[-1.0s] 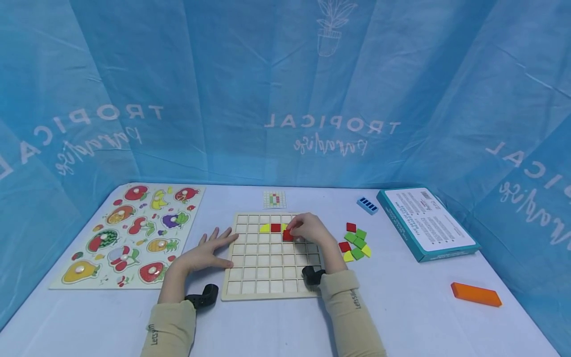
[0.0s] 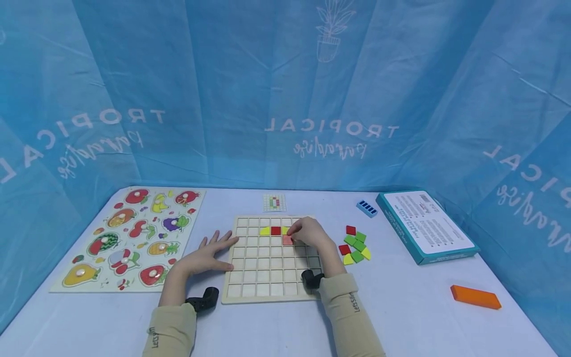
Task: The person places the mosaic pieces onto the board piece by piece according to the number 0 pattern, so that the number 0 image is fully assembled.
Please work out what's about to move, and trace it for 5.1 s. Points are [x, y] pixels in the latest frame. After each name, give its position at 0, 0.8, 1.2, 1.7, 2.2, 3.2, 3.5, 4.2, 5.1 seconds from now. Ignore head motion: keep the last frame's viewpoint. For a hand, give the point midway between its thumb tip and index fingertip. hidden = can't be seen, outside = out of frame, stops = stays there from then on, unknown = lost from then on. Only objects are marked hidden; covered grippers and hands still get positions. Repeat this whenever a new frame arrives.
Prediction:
red square tile: [351, 230] [351, 230] hidden hidden hidden [350, 230] [343, 226] [319, 228] [295, 240]
right hand: [284, 235] [301, 224] [313, 220] [327, 221] [336, 223] [341, 227] [335, 222] [311, 222] [289, 239]

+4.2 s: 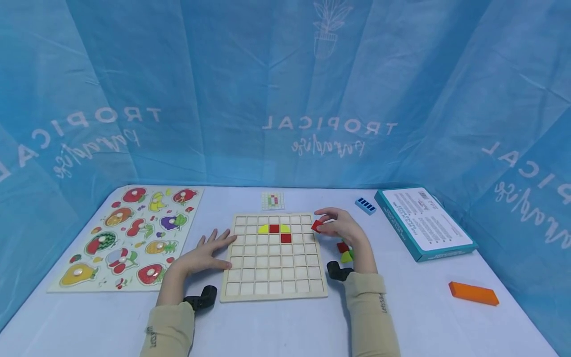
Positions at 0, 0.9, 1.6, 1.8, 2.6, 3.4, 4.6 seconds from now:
red square tile: [318, 226] [293, 238] [288, 247] stops
right hand: [309, 220] [287, 237] [285, 244] [284, 244] [284, 244] [293, 231] [330, 238]

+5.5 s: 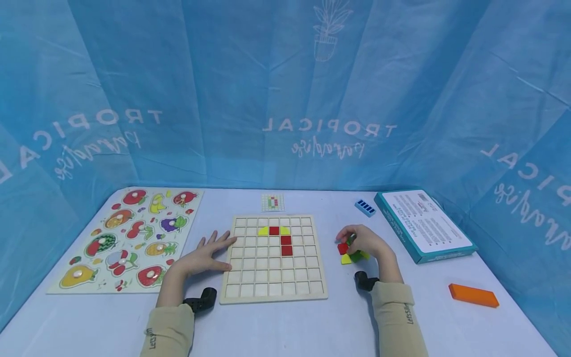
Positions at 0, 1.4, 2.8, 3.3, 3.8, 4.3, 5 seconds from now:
red square tile: [343, 248] [330, 231] [293, 249] [288, 255] [288, 261] stops
right hand: [335, 246] [324, 229] [290, 243] [286, 251] [285, 256] [284, 258] [290, 252]

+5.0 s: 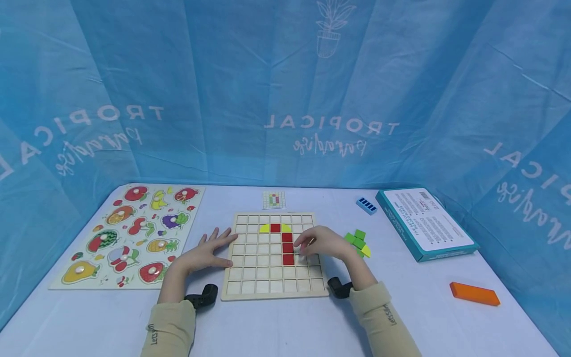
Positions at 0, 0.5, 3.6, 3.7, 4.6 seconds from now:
yellow triangle tile: [347, 258] [347, 258] [333, 235] [332, 235] [307, 250]
right hand: [291, 250] [305, 238] [321, 233] [321, 233] [301, 243]

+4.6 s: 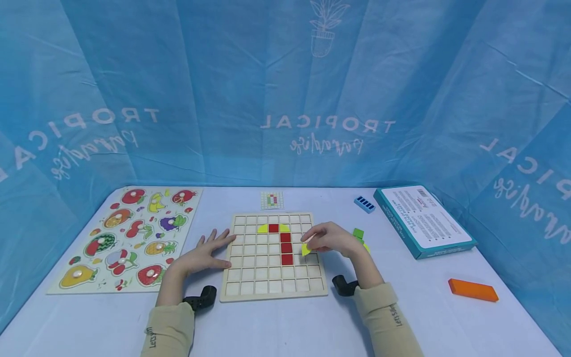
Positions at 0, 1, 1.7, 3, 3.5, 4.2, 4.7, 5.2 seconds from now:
yellow triangle tile: [305, 250] [287, 270] stops
green square tile: hidden [347, 237] [347, 237] [347, 237] [347, 237] [347, 236] [346, 235] [334, 232]
right hand: [299, 243] [285, 266] [284, 264] [333, 234] [338, 234] [337, 236] [335, 234] [327, 231]

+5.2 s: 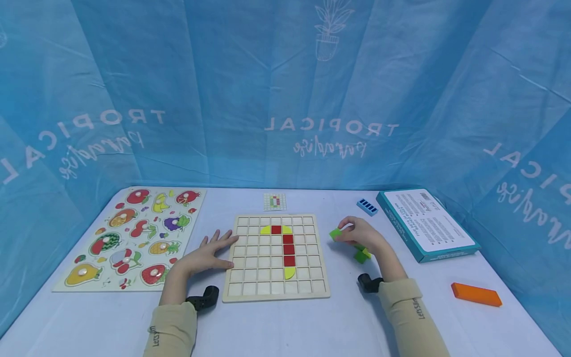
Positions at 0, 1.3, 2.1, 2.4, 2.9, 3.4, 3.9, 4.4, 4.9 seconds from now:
green square tile: [336, 234] [301, 247] [280, 265] [278, 272] stops
right hand: [329, 233] [293, 242] [274, 260] [272, 266] [273, 268] [279, 259] [302, 246] [336, 235] [352, 242]

